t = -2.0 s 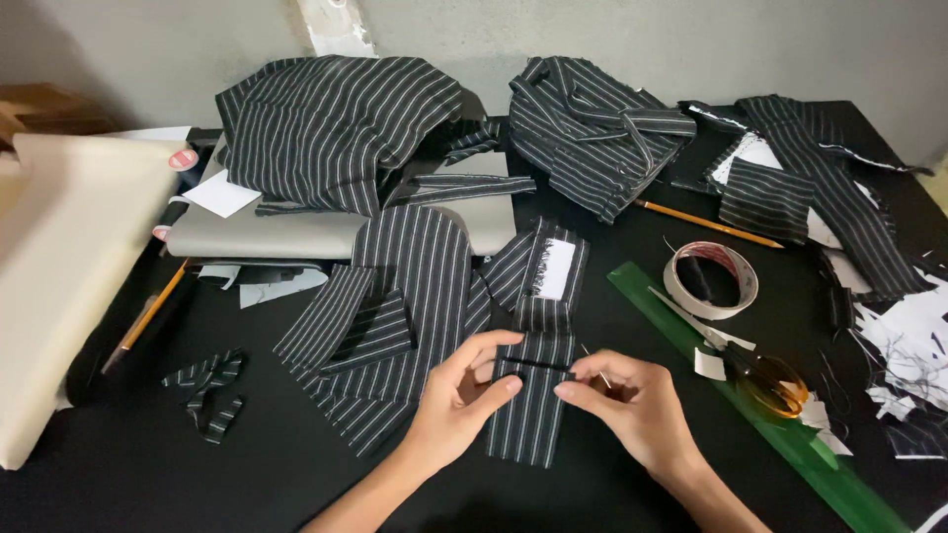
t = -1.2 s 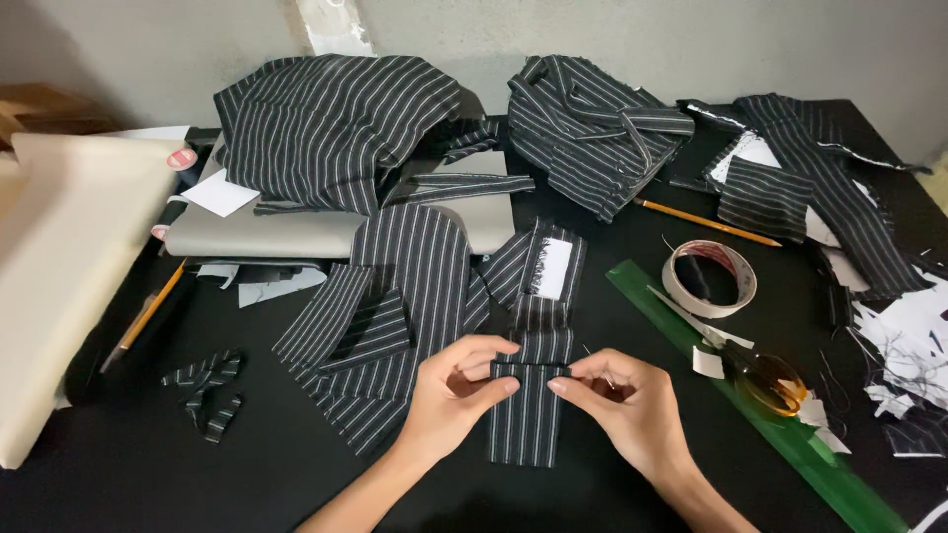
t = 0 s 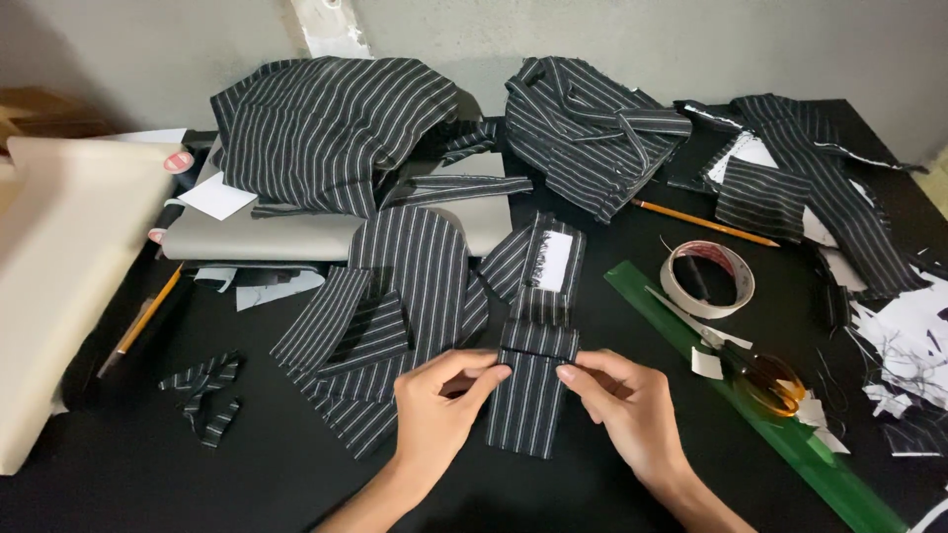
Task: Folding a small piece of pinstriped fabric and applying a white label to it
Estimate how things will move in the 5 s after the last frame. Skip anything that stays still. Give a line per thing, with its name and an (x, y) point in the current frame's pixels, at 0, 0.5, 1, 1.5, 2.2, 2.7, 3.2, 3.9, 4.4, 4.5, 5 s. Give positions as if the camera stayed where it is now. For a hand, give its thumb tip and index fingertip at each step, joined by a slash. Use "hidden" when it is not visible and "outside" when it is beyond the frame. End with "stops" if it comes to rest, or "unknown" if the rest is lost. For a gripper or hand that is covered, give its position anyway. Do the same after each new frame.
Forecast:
small pinstriped fabric piece with white backing: (526, 404) (529, 417) (535, 428) (530, 421) (525, 407) (531, 408) (540, 388) (538, 372) (523, 348) (520, 341) (518, 235)
long pinstriped fabric sleeve: (542, 314) (543, 317) (544, 322) (544, 321) (540, 315) (540, 315) (540, 315) (540, 302) (558, 308) (562, 313) (560, 321)
left hand: (507, 372)/(500, 359) (517, 394)/(518, 360) (523, 409)/(525, 354) (518, 397)/(519, 358) (513, 389)/(490, 359) (509, 383)/(503, 368) (514, 391)/(510, 361) (512, 395)/(507, 358) (510, 386)/(490, 351) (502, 375)/(480, 326) (547, 339)/(538, 261)
right hand: (564, 371)/(561, 375) (561, 377)/(565, 382) (568, 368)/(598, 403) (569, 364)/(583, 385) (555, 380)/(563, 374) (563, 376)/(560, 379) (578, 362)/(569, 361) (552, 392)/(566, 389) (559, 387)/(558, 371) (554, 399)/(552, 378) (586, 299)/(585, 292)

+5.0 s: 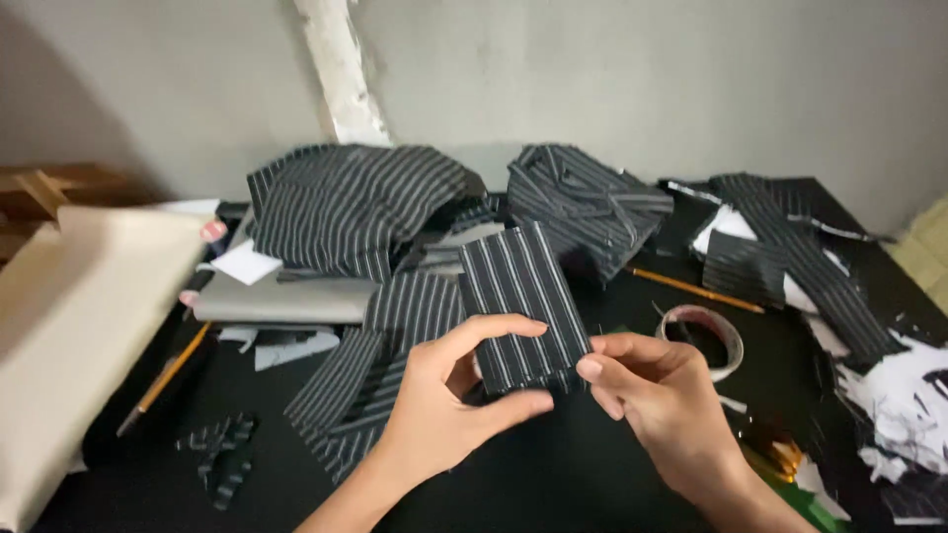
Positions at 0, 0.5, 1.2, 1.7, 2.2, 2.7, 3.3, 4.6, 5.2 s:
small pinstriped fabric piece with white backing: (521, 308) (488, 218) (502, 230) (483, 249) (461, 231) (487, 250) (516, 228) stops
long pinstriped fabric sleeve: (560, 385) (547, 375) (523, 378) (533, 373) (520, 371) (506, 386) (522, 366) (531, 362) (522, 364)
left hand: (548, 401)/(539, 332) (530, 324)/(502, 311) (519, 328)/(492, 274) (526, 333)/(485, 214) (489, 306)/(485, 232) (472, 272)/(465, 195) (463, 261)/(473, 220) (489, 275)/(483, 228) (478, 273)/(465, 225)
right hand: (583, 364)/(582, 358) (572, 308)/(583, 283) (563, 286)/(565, 274) (551, 278)/(562, 264) (530, 308)/(551, 334) (544, 300)/(539, 304) (564, 270)/(571, 255) (561, 264)/(569, 255) (560, 266)/(562, 256)

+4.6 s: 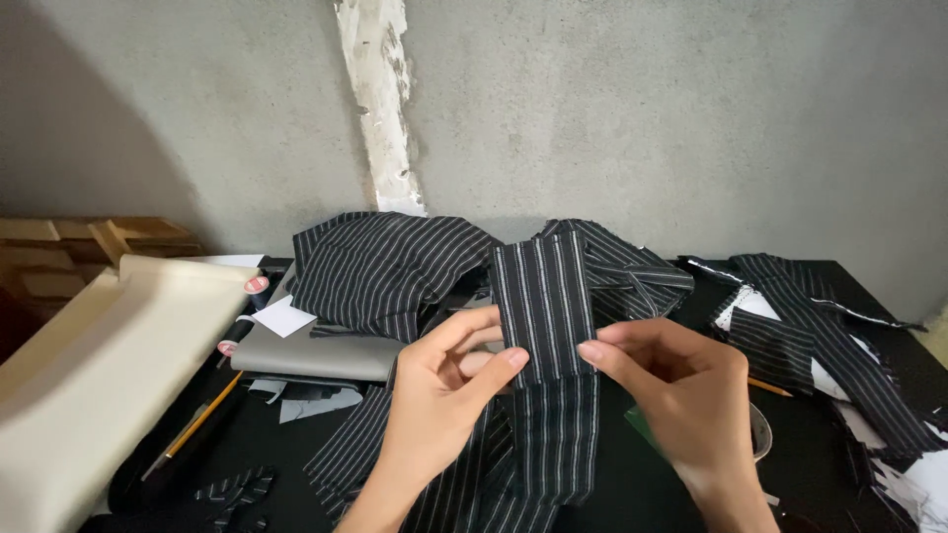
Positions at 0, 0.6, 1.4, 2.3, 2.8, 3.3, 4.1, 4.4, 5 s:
small pinstriped fabric piece with white backing: (544, 308) (542, 310) (545, 308) (570, 334) (576, 319) (515, 371) (490, 407) stops
long pinstriped fabric sleeve: (557, 441) (548, 442) (546, 441) (549, 424) (542, 449) (557, 467) (535, 500) stops
left hand: (520, 355)/(515, 308) (509, 350)/(498, 304) (532, 380)/(494, 317) (537, 379)/(516, 362) (533, 390)/(517, 358) (491, 390)/(481, 394) (493, 443)/(461, 434) (493, 443)/(454, 436) (493, 444)/(448, 437)
right hand: (587, 347)/(595, 339) (587, 348)/(588, 339) (583, 344)/(577, 360) (570, 360)/(598, 352) (580, 364)/(624, 390) (537, 410)/(580, 406) (620, 345)/(625, 368) (608, 348)/(613, 352) (569, 364)/(574, 363)

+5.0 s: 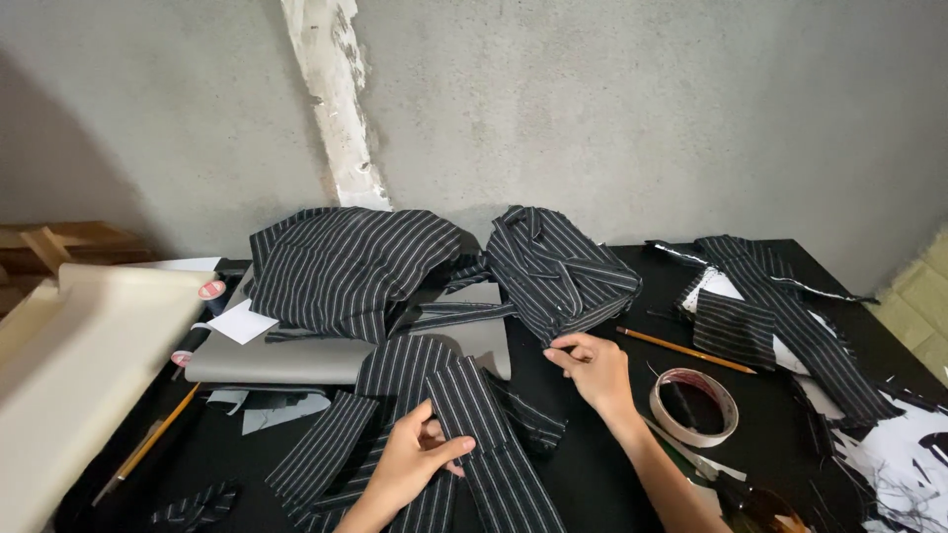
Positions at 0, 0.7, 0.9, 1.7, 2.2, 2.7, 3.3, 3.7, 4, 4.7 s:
small pinstriped fabric piece with white backing: (467, 404) (460, 384) (468, 394) outside outside outside outside outside outside outside
long pinstriped fabric sleeve: (514, 495) (523, 497) (524, 510) (493, 475) (493, 475) (493, 475) (521, 427) (541, 431) stops
small pinstriped fabric piece with white backing: (535, 422) (535, 422) (535, 422) (535, 422) (535, 422) (535, 422) (535, 483) (520, 498) stops
left hand: (471, 440)/(424, 437) (464, 423)/(452, 429) (471, 430)/(418, 450) (472, 532)/(496, 501) outside/(492, 532) outside outside outside outside outside
right hand: (545, 354)/(549, 353) (579, 380)/(582, 370) (571, 408)/(569, 395) (531, 522)/(530, 503) outside/(522, 516) outside/(496, 523) (557, 515)/(541, 479) outside outside outside

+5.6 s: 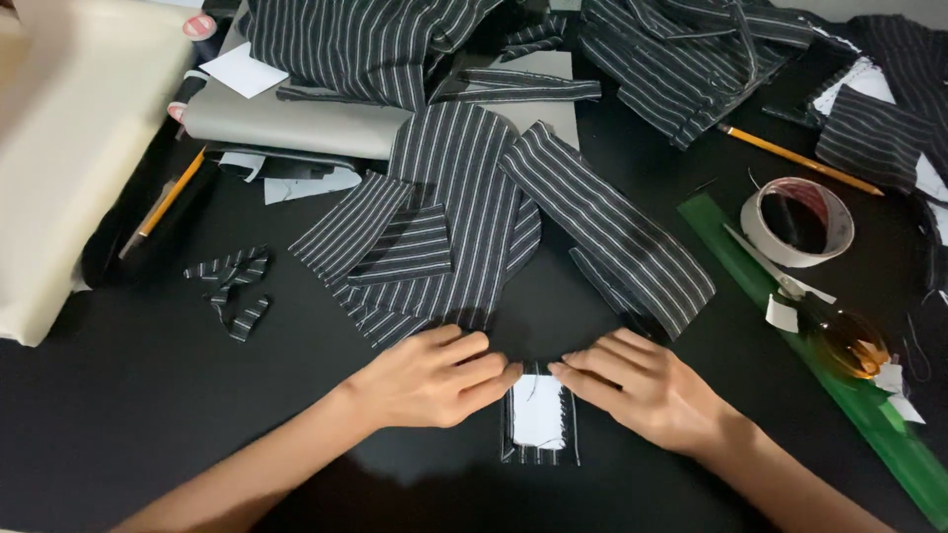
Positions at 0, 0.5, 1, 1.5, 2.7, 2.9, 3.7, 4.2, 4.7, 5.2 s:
small pinstriped fabric piece with white backing: (539, 413) (542, 412) (545, 413) (545, 415) (555, 437) (548, 443) (555, 434) (565, 423) (566, 417) (565, 408)
left hand: (504, 372)/(513, 368) (486, 386)/(514, 371) (513, 385)/(521, 375) (510, 389)/(522, 379) (524, 406)/(526, 365) (521, 406)/(527, 383) (536, 386)/(548, 394) (549, 410)/(550, 386) (554, 376)/(553, 383) (560, 367)/(563, 372)
right hand: (572, 380)/(555, 369) (616, 363)/(559, 372) (579, 393)/(556, 372) (568, 383)/(562, 375) (565, 394)/(558, 357) (559, 398)/(558, 390) (568, 395)/(556, 383) (570, 401)/(561, 387) (569, 391)/(564, 383) (583, 372)/(572, 374)

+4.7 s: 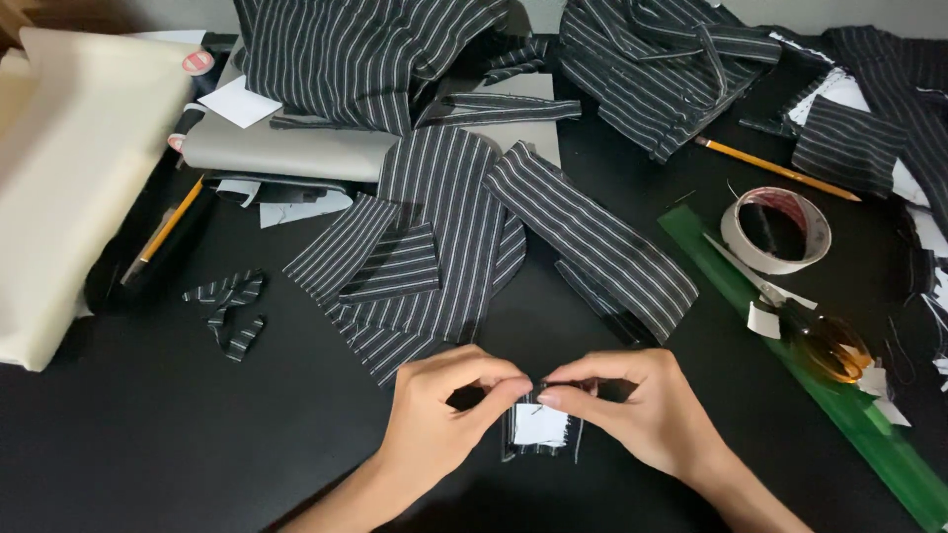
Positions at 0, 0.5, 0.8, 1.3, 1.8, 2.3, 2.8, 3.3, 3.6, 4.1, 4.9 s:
small pinstriped fabric piece with white backing: (541, 422) (540, 413) (544, 412) (552, 399) (542, 397) (547, 399) (580, 417) (552, 415) (540, 408) (546, 399) (561, 415)
left hand: (526, 382)/(525, 388) (532, 373)/(535, 377) (528, 372)/(533, 374) (520, 379)/(534, 355) (515, 367)/(514, 361) (514, 365)/(517, 355) (509, 372)/(523, 358) (511, 365)/(511, 360) (505, 358)/(509, 353) (516, 364)/(519, 351) (512, 377)/(527, 363)
right hand: (545, 397)/(541, 389) (558, 378)/(549, 380) (554, 374)/(547, 373) (573, 356)/(564, 357) (581, 347)/(555, 342) (593, 349)/(577, 338) (588, 343)/(572, 338) (579, 359)/(566, 344) (567, 378)/(552, 360) (576, 362)/(561, 333) (574, 363)/(560, 348)

